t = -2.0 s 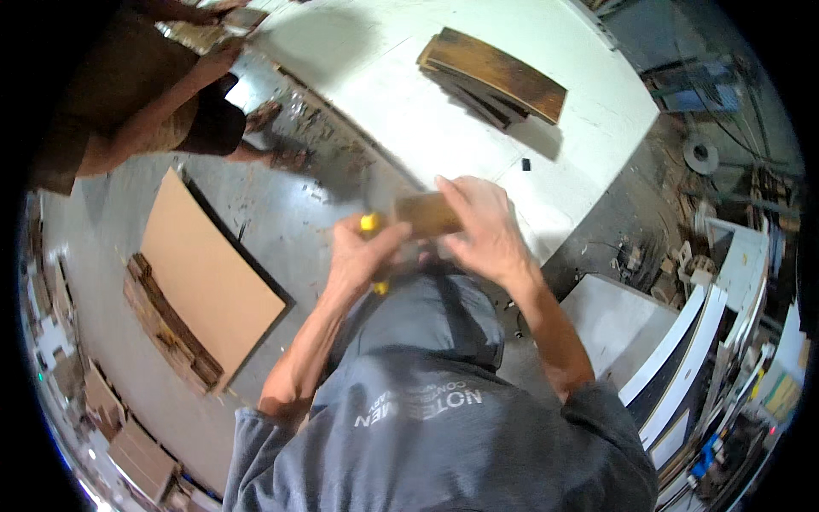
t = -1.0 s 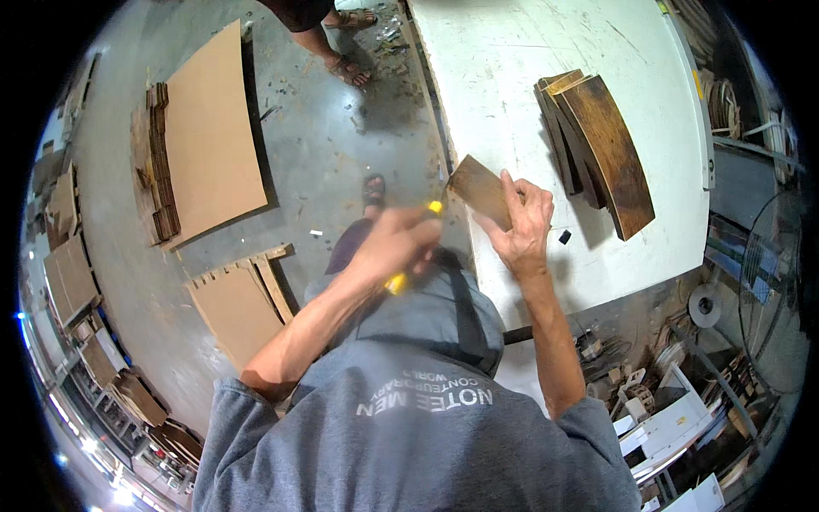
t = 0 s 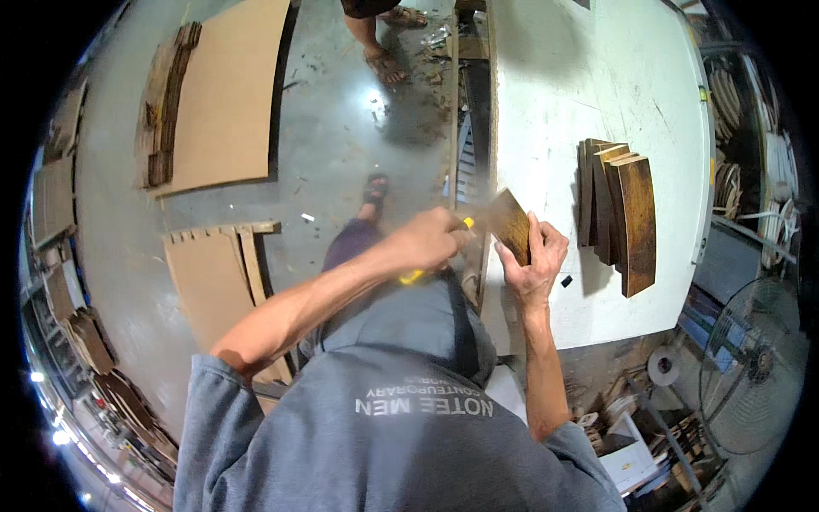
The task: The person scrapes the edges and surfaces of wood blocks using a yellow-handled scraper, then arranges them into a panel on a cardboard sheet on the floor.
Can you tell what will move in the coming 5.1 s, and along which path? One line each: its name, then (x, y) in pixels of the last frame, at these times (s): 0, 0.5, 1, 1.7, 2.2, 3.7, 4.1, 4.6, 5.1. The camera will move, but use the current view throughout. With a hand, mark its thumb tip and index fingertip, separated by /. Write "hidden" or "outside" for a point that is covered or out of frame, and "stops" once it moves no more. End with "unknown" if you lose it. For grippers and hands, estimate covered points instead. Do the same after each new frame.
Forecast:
yellow-handled scraper knife: (442, 247) (409, 261) (445, 229) (543, 196) stops
brown wood block: (508, 225) (505, 223) (534, 248) (639, 229) (646, 215) (606, 227) hidden hidden hidden
stack of brown wood blocks: (632, 220) (632, 220) (632, 220) (632, 220) (640, 212) (635, 251) (564, 223) (368, 249) (181, 231)
stack of brown wood blocks: (594, 198) (594, 198) (594, 198) (594, 198) (604, 188) (638, 250) (624, 254) (457, 237) (252, 161)
left hand: (466, 234)/(453, 250) (435, 240)/(424, 255) (462, 220)/(458, 213) (628, 236)/(583, 201) (648, 190)/(630, 182) (633, 205)/(636, 215) (537, 164)/(572, 181) (377, 215)/(399, 188) (181, 210)/(207, 193)
right hand: (501, 247)/(531, 213) (503, 244)/(531, 211) (515, 268)/(557, 231) (657, 221)/(659, 189) (660, 174)/(619, 166) (657, 262)/(649, 233) (649, 274)/(630, 249) (461, 252)/(452, 200) (223, 164)/(248, 156)

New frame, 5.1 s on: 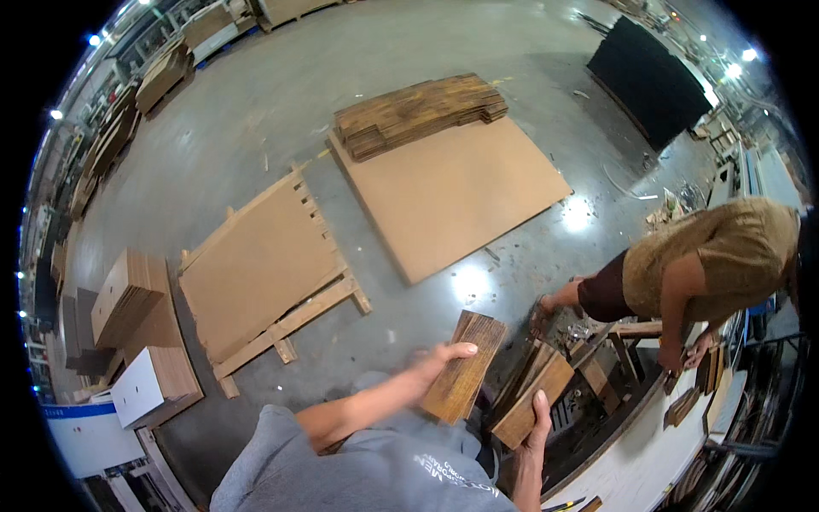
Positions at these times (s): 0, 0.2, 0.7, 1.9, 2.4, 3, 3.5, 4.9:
stack of brown wood blocks: (462, 367) (449, 336) (401, 215) (322, 102) (312, 125) (320, 135) stops
stack of brown wood blocks: (530, 394) (491, 341) (436, 214) (348, 120) (352, 133) (363, 140) (362, 137) (368, 136)
left hand: (474, 352)/(487, 361) (453, 318)/(463, 316) (399, 202)/(408, 207) (325, 97)/(335, 110) (316, 123)/(319, 135) (321, 136)/(321, 147) stops
right hand: (539, 395)/(526, 382) (491, 335)/(486, 321) (432, 199)/(429, 204) (348, 110)/(348, 126) (354, 125)/(357, 140) (362, 135)/(371, 147) (362, 134)/(370, 144) (364, 135)/(381, 143)

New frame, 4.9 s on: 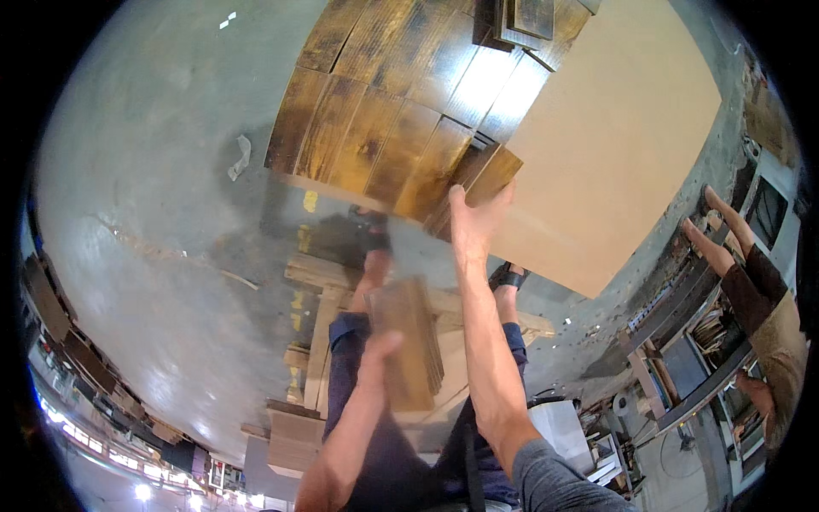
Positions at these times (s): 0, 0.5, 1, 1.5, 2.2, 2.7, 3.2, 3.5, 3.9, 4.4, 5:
stack of brown wood blocks: (407, 343) (415, 347) (437, 324) (479, 284) (477, 192) (476, 191) (481, 189) (477, 194) (472, 190) (472, 190) hidden
stack of brown wood blocks: (479, 189) (466, 181) (463, 181) (463, 181) (463, 181) (463, 181) (463, 181) (463, 181) (463, 181) (463, 181) hidden
left hand: (397, 334)/(411, 324) (406, 338)/(418, 328) (435, 323)/(425, 293) (474, 302)/(457, 269) (465, 321)/(445, 289) (462, 324)/(444, 292) (474, 229)/(464, 221) (470, 238)/(472, 227) (473, 312)/(469, 305) (478, 360)/(479, 353) (660, 370)/(657, 352)
right hand: (456, 186)/(513, 176) (452, 182)/(493, 170) (433, 346)/(451, 283) (479, 300)/(495, 250) (471, 193)/(496, 176) (474, 195)/(485, 176) (498, 175)/(491, 144) (494, 179)/(488, 151) (547, 228)/(551, 210) (481, 427)/(477, 425) (516, 437)/(514, 427)

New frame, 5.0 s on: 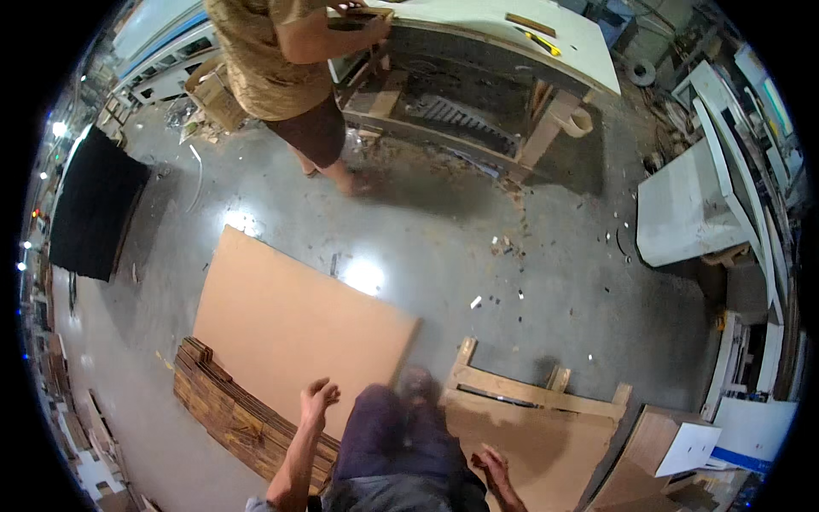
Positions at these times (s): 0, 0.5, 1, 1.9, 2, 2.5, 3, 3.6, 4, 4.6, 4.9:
left hand: (330, 386)/(329, 381) (520, 275)/(517, 271) (597, 102)/(593, 102) (626, 56)/(620, 58) (610, 43)/(600, 40) (587, 44)/(579, 38) (592, 49)/(583, 42) outside outside (462, 5)/(464, 8) outside
right hand: (483, 456)/(479, 450) (508, 417)/(500, 416) (586, 316)/(580, 321) (651, 128)/(649, 128) (648, 117)/(646, 118) (585, 53)/(580, 54) (551, 28)/(546, 30) (522, 17)/(520, 21) (476, 2)/(475, 5) outside outside

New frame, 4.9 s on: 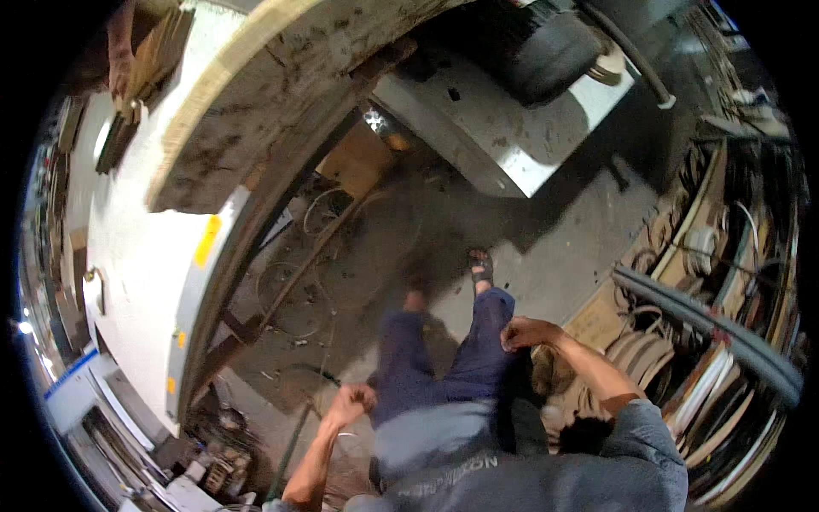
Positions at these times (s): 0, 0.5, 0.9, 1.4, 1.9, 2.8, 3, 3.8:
wood blocks with loose edging: hidden (415, 163) (418, 178) (410, 238) (418, 235) (426, 262) (413, 259) (424, 253)
left hand: (369, 396)/(372, 397) (387, 273)/(387, 270) (395, 247)/(390, 240) (419, 255)/(410, 245) (422, 248)/(422, 244) (429, 274)/(424, 274) (418, 270)/(416, 267) (428, 269)/(422, 263)
right hand: (506, 343)/(507, 344) (427, 178)/(416, 164) (427, 186)/(413, 170) (409, 166)/(404, 149) (426, 241)/(422, 222) (426, 129)/(423, 118) (422, 130)/(418, 119) (424, 164)/(427, 152)

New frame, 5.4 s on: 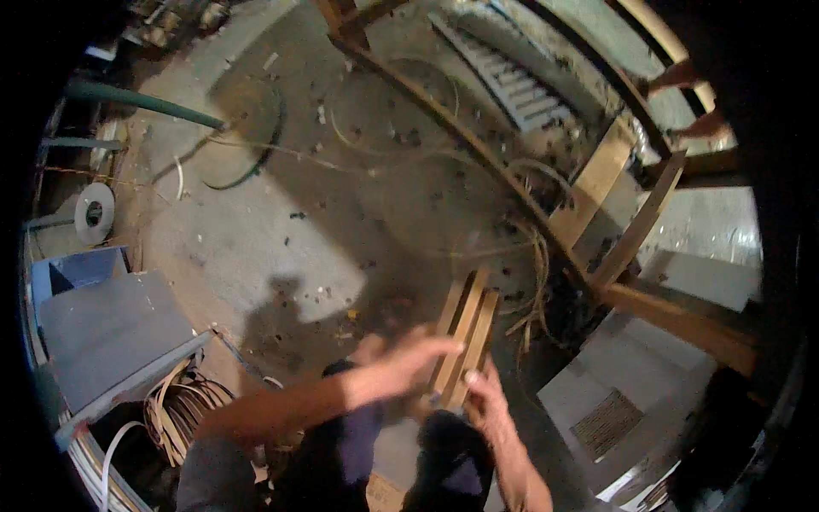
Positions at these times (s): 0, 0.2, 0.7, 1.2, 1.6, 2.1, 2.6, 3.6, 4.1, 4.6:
wood blocks with loose edging: (456, 339) (418, 403) outside hidden hidden hidden hidden hidden hidden hidden
dark brown wood block: (477, 348) (448, 429) outside hidden hidden hidden hidden hidden hidden hidden
left hand: (461, 348)/(461, 338) (419, 450)/(426, 414) outside unknown
right hand: (469, 378)/(470, 347) (432, 483)/(440, 411) unknown

